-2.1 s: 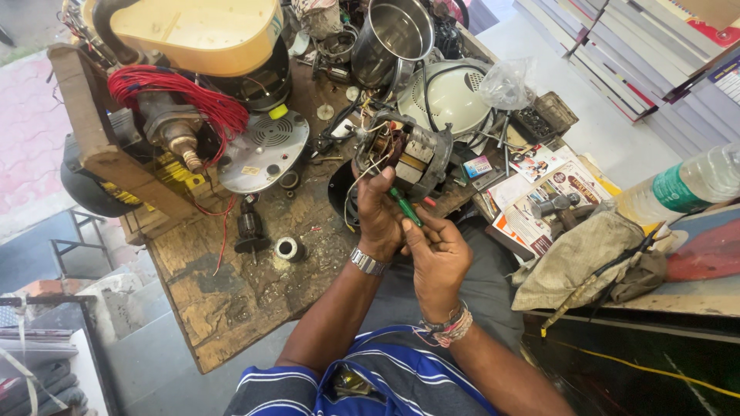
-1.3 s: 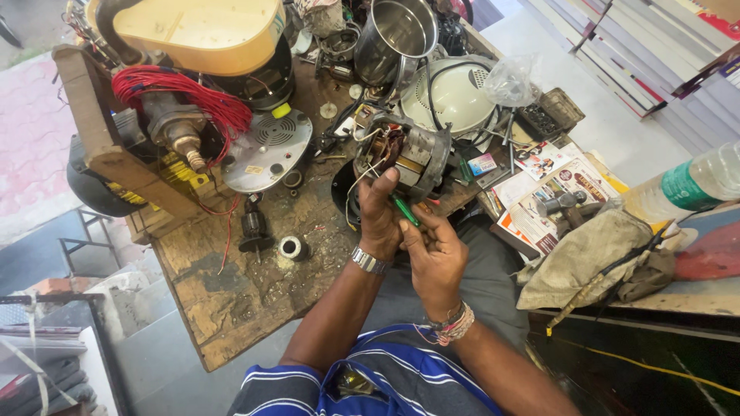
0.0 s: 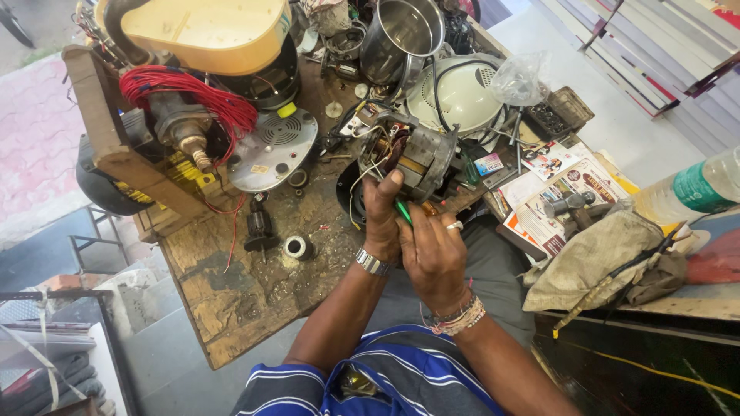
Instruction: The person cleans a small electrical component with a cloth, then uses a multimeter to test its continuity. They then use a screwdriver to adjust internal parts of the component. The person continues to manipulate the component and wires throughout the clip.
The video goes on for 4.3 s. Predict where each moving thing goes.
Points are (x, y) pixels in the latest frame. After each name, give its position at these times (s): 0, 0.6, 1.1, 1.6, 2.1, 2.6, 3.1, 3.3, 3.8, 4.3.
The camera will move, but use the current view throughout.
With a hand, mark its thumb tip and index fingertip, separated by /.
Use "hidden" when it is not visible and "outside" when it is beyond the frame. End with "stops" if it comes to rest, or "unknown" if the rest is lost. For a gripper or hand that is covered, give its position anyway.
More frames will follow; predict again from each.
electric motor with loose wires: (410, 158) (413, 158) (403, 165) (369, 187) (395, 202) (408, 211) stops
small green-handled screwdriver: (402, 210) (400, 206) (394, 218) (504, 183) (521, 170) stops
left hand: (395, 175)/(393, 141) (395, 177)/(395, 149) (381, 183)/(383, 152) (373, 200)/(347, 165) (401, 220)/(372, 170) (412, 225)/(387, 172) (413, 223)/(390, 168) (414, 224)/(390, 170) (414, 223)/(390, 169) (405, 209)/(398, 173)
right hand: (401, 221)/(410, 201) (403, 216)/(396, 223) (404, 211)/(396, 229) (505, 176)/(513, 173) (444, 174)/(445, 154) (415, 188)/(422, 156) (419, 186)/(433, 146) (418, 187)/(435, 147) (419, 186)/(437, 146) (450, 167)/(456, 148)

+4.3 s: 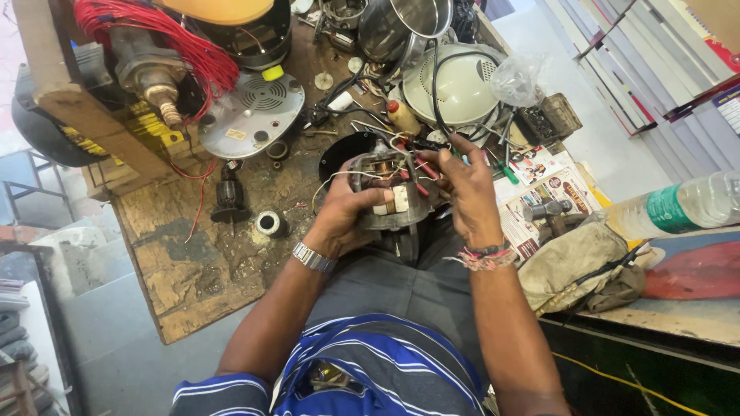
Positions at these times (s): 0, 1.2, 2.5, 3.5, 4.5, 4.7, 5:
electric motor with loose wires: (390, 194) (384, 194) (381, 187) (389, 189) (386, 177) (385, 174) (377, 168)
left hand: (389, 196)/(385, 158) (365, 177)/(381, 166) (379, 198)/(362, 146) (393, 203)/(368, 137) (373, 163)/(380, 145) (367, 155)/(383, 144) (366, 156)/(372, 128)
right hand: (439, 159)/(446, 140) (415, 162)/(412, 146) (416, 163)/(420, 140) (409, 167)/(425, 132) (422, 174)/(422, 148) stops

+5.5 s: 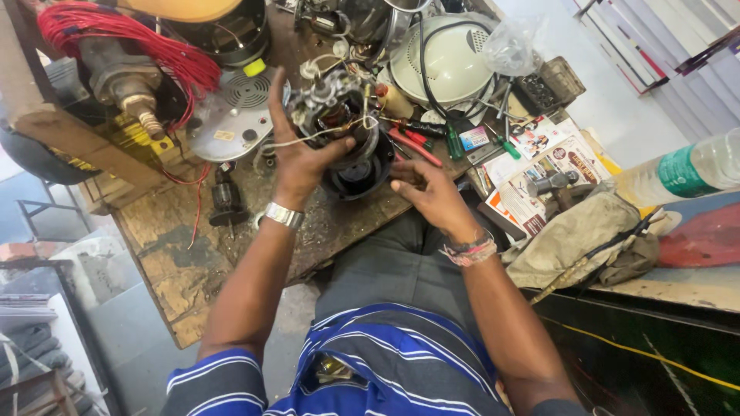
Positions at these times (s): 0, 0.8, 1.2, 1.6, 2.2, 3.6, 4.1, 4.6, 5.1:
electric motor with loose wires: (333, 118) (336, 132) (336, 134) (338, 159) (340, 158) (340, 167) (366, 139) (365, 134) (362, 140)
red-handled pliers: (409, 143) (409, 143) (409, 143) (409, 143) (409, 143) (512, 157) (511, 149) stops
left hand: (356, 143)/(281, 65) (358, 147)/(289, 88) (360, 161)/(294, 102) (354, 188)/(288, 124) (363, 182)/(288, 150) (362, 195)/(294, 154) (387, 166)/(325, 107) (396, 159)/(323, 120) (369, 222)/(354, 197)
right hand: (395, 186)/(393, 168) (414, 215)/(412, 196) (401, 225)/(400, 207) (402, 226)/(401, 207) (401, 223)/(404, 204) (540, 196)/(534, 198) (485, 188)/(498, 167) (430, 165)/(427, 150) (391, 214)/(390, 198)

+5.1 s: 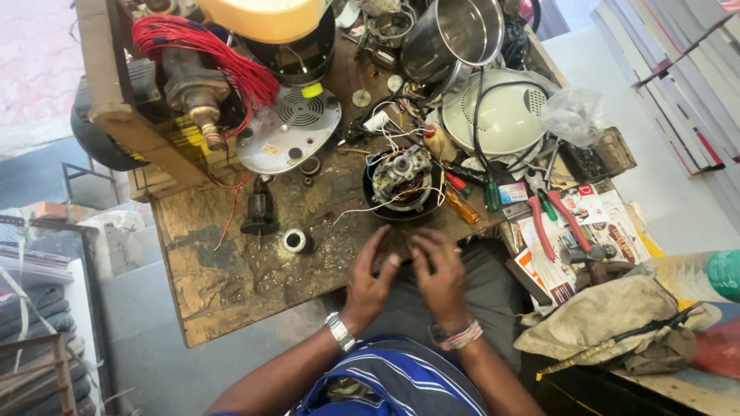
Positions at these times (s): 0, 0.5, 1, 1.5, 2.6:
left hand: (392, 255)/(381, 226) (346, 220)/(391, 226) (355, 216)/(393, 228) (430, 78)/(464, 12) unknown
right hand: (415, 251)/(417, 235) (413, 268)/(416, 238) (385, 280)/(388, 244) (446, 256)/(458, 223) (444, 303)/(452, 278)

